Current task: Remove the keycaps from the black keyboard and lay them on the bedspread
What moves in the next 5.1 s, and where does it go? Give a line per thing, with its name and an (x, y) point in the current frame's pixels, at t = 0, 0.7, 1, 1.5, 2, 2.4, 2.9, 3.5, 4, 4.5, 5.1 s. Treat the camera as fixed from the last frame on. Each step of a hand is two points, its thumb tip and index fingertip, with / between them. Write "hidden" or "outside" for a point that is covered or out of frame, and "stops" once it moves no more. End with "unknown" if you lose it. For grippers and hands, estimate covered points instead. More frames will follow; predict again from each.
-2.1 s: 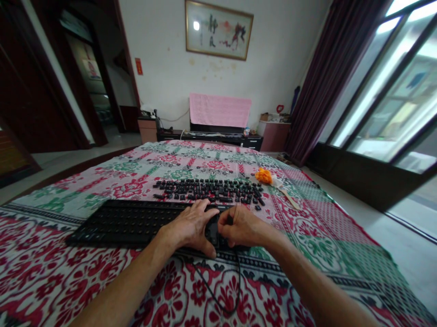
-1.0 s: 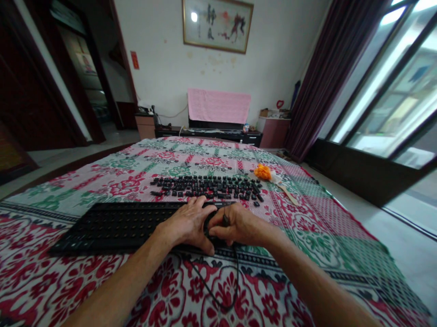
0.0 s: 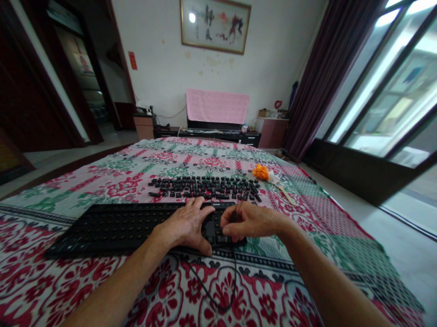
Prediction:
black-handled wire keycap puller: (235, 217) (226, 227) (231, 221) (227, 223) (232, 218) (228, 220) (227, 204) (232, 198) (245, 191) (254, 187) (272, 177)
black keycap: hidden hidden hidden hidden hidden hidden (219, 222) (215, 211) (211, 219) (215, 221) (248, 202)
left hand: (208, 256)/(214, 209) (207, 256)/(214, 209) (207, 256)/(214, 209) (207, 256)/(214, 210) (207, 255)/(214, 209) (208, 255)/(215, 210) (209, 255)/(214, 211) (222, 225)/(225, 216) (216, 226)/(220, 216) (223, 229)/(220, 217) (245, 206)/(246, 207)
right hand: (226, 232)/(222, 231) (225, 241)/(223, 243) (225, 235)/(225, 237) (223, 235)/(225, 237) (225, 229)/(226, 232) (224, 233)/(224, 235) (217, 212)/(218, 217) (221, 204)/(219, 208) (233, 194)/(233, 199) (241, 189)/(242, 195) (260, 176)/(261, 184)

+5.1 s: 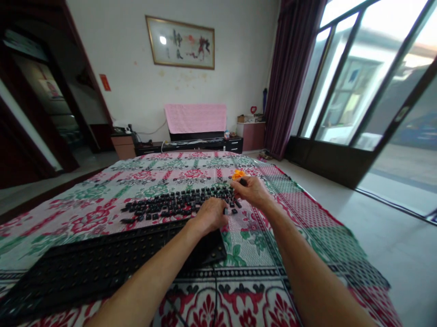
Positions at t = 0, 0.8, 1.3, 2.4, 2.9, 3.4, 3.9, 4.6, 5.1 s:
black-handled wire keycap puller: (243, 183) (242, 183) (241, 183) (240, 185) (240, 185) (238, 185) (198, 229) (191, 235) (190, 242)
left hand: (223, 216)/(225, 216) (233, 219)/(225, 213) (224, 217)/(228, 213) (222, 215)/(221, 214) (224, 215)/(222, 214) (212, 208)/(213, 210) (171, 230)/(174, 228) (169, 234)/(173, 234) (168, 230)/(171, 228)
right hand: (232, 183)/(235, 191) (232, 183)/(232, 191) (232, 185)/(233, 193) (229, 186)/(234, 196) (229, 187)/(234, 196) (227, 186)/(230, 194) (189, 242)/(189, 246) (182, 249)/(182, 255) (186, 254)/(180, 258)

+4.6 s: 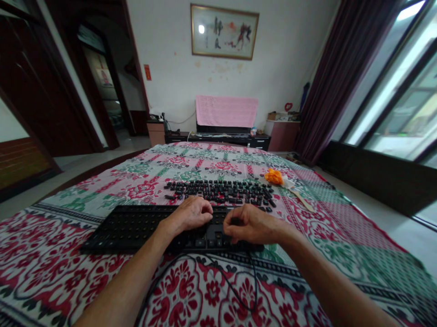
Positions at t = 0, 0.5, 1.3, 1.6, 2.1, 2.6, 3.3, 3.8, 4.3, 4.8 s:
black-handled wire keycap puller: (236, 222) (234, 227) (233, 226) (233, 229) (232, 222) (229, 226) (236, 212) (255, 190) (246, 198) (262, 187)
black keycap: (218, 235) (218, 235) hidden hidden hidden hidden (222, 230) (225, 221) (227, 213) (228, 207)
left hand: (209, 216)/(211, 218) (207, 213)/(209, 211) (206, 214)/(211, 207) (207, 214)/(212, 207) (224, 250)/(217, 233) (226, 251)/(219, 237) (226, 238)/(224, 234) (217, 214)/(213, 215) (215, 213)/(210, 211) (231, 212)/(230, 206)
right hand: (229, 232)/(226, 237) (231, 237)/(223, 239) (229, 236)/(222, 240) (231, 239)/(223, 241) (227, 236)/(223, 238) (227, 237)/(223, 241) (227, 224)/(222, 226) (241, 196)/(236, 197) (238, 200)/(235, 202) (249, 189)/(248, 188)

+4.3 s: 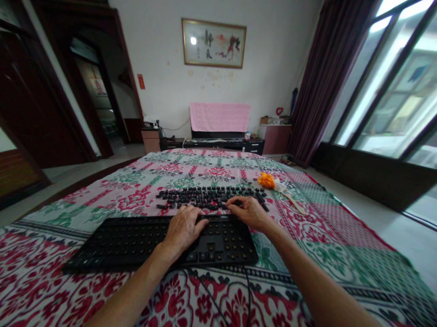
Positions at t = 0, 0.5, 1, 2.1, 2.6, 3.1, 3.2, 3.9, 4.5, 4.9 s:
black-handled wire keycap puller: (238, 203) (253, 192) (253, 192) (255, 191) (255, 192) (230, 219) (226, 227) (214, 223) (203, 221) (199, 232)
black keycap: (219, 221) (221, 214) (234, 215) (242, 212) (241, 212) hidden hidden hidden hidden hidden
left hand: (207, 221)/(203, 219) (223, 219)/(223, 213) (234, 221)/(235, 214) (239, 211)/(240, 214) (232, 210)/(233, 213) (203, 228)/(208, 225) (202, 229)/(207, 226) (217, 231)/(214, 235) (210, 228)/(209, 234) (211, 246)/(211, 242)
right hand: (230, 206)/(227, 208) (241, 195)/(239, 194) (244, 195)/(241, 195) (247, 193)/(243, 193) (246, 195)/(242, 195) (221, 230)/(217, 230) (221, 241)/(215, 241) (216, 239)/(212, 229) (219, 228)/(210, 214) (217, 225)/(209, 224)

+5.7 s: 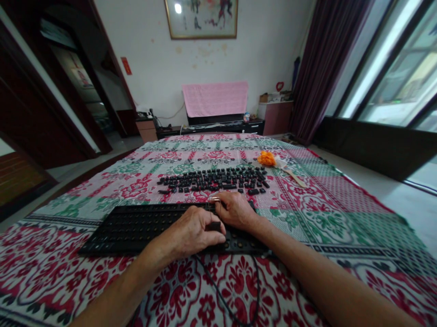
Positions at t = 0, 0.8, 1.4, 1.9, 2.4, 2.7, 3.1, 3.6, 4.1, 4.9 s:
black-handled wire keycap puller: (214, 226) (216, 223) (215, 223) (216, 226) (186, 199) (188, 198) (182, 193) (184, 196) (182, 194) (184, 215)
black keycap: hidden hidden hidden hidden (203, 210) (205, 211) (215, 197) (230, 192) (231, 190) hidden
left hand: (222, 237)/(224, 241) (216, 231)/(220, 232) (216, 233)/(221, 231) (218, 234)/(222, 235) (201, 206)/(200, 203) (205, 201)/(202, 200) (198, 190)/(196, 189) (199, 193)/(197, 194) (197, 193)/(196, 193) (195, 227)/(197, 226)
right hand: (219, 204)/(211, 204) (219, 204)/(211, 204) (218, 207)/(212, 207) (217, 208)/(212, 208) (217, 207)/(208, 208) (207, 210)/(206, 213) (220, 193)/(217, 191) (233, 190)/(228, 191) (236, 188)/(230, 187) (214, 195)/(209, 195)

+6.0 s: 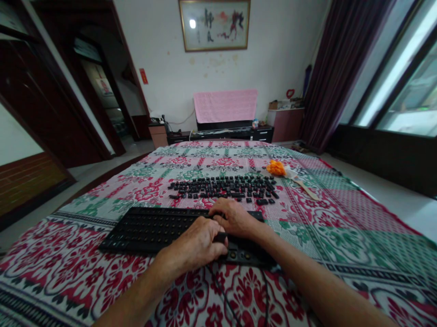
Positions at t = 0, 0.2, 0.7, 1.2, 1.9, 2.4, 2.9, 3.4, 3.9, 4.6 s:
black-handled wire keycap puller: (219, 237) (220, 235) (217, 232) (206, 221) (197, 204) (192, 203) (192, 203) (183, 197) (183, 204) (195, 221)
black keycap: hidden hidden hidden hidden (211, 216) (239, 187) (233, 195) (229, 200) hidden hidden
left hand: (224, 248)/(227, 252) (226, 244)/(221, 251) (219, 242)/(226, 248) (215, 236)/(221, 235) (214, 209)/(212, 209) (207, 203)/(206, 202) (207, 202)/(204, 204) (199, 198)/(197, 198) (199, 209)/(194, 210) (202, 235)/(207, 232)
right hand: (217, 216)/(210, 217) (218, 217)/(211, 217) (219, 216)/(211, 217) (220, 217)/(211, 219) (215, 220)/(209, 219) (239, 188)/(236, 189) (238, 197)/(232, 194) (234, 200)/(228, 199) (224, 200)/(222, 203) (211, 218)/(208, 215)

